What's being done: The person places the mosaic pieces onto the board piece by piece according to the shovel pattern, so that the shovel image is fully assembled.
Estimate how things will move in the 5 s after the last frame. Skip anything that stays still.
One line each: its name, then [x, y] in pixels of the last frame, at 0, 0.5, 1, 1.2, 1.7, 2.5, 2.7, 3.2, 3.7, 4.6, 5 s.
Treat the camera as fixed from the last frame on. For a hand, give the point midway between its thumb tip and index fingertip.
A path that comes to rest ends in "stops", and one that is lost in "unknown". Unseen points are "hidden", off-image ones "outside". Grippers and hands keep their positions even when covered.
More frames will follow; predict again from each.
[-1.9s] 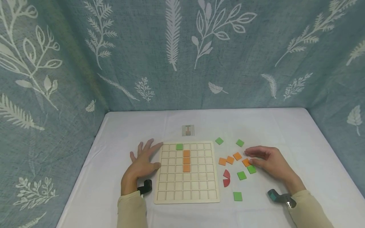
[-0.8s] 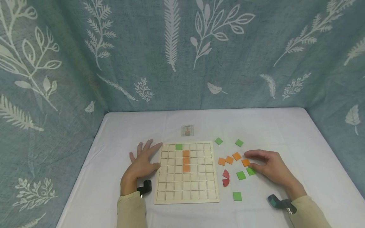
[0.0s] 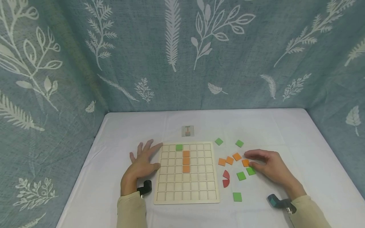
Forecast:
orange square tile: [246, 163] [246, 162] [245, 161] [245, 161] [241, 163] [209, 172] [201, 172] [189, 173] [187, 176] stops
right hand: [237, 159] [237, 159] [237, 158] [237, 159] [233, 161] [205, 169] [195, 169] [184, 170] [179, 174] stops

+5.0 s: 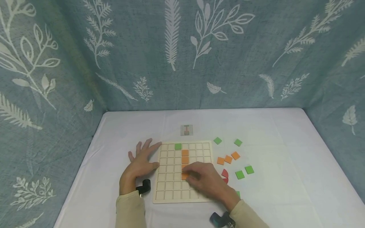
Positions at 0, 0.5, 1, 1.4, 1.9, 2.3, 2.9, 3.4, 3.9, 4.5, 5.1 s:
orange square tile: [236, 156] [236, 156] [236, 156] [236, 156] [236, 156] [236, 156] [235, 156] [234, 160] [218, 170] [196, 179] [187, 184]
right hand: [178, 173] [195, 165] [224, 154] [227, 153] [226, 153] [228, 153] [228, 153] [227, 158] [213, 168] [191, 176] [181, 181]

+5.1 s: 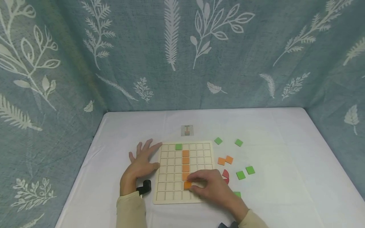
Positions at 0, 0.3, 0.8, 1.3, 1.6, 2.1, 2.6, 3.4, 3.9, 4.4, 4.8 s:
right hand: [181, 182] [180, 183] [180, 182] [179, 182] [189, 173] [213, 160] [226, 158] stops

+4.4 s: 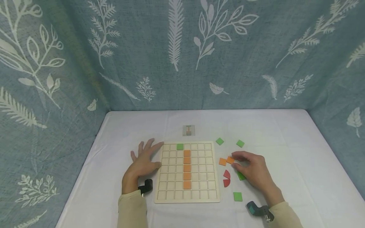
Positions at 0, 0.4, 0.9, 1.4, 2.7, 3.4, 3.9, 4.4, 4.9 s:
orange square tile: [230, 160] [232, 161] [231, 164] [220, 172] [197, 175] stops
right hand: [224, 159] [226, 159] [225, 162] [215, 171] [191, 172] [188, 173] [187, 173] [195, 164] [215, 156]

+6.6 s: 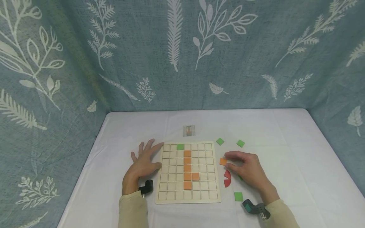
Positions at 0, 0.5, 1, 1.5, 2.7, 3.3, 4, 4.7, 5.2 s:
orange square tile: [223, 161] [223, 161] [225, 162] [221, 166] [192, 171] [182, 175] [179, 176] stops
right hand: [217, 159] [217, 160] [219, 159] [216, 163] [187, 168] [176, 171] [172, 173] stops

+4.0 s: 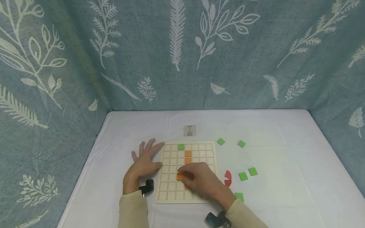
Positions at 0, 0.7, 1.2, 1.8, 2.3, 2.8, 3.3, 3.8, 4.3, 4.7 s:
right hand: [173, 173] [172, 173] [172, 174] [187, 166] [221, 150] [240, 141] [237, 140] stops

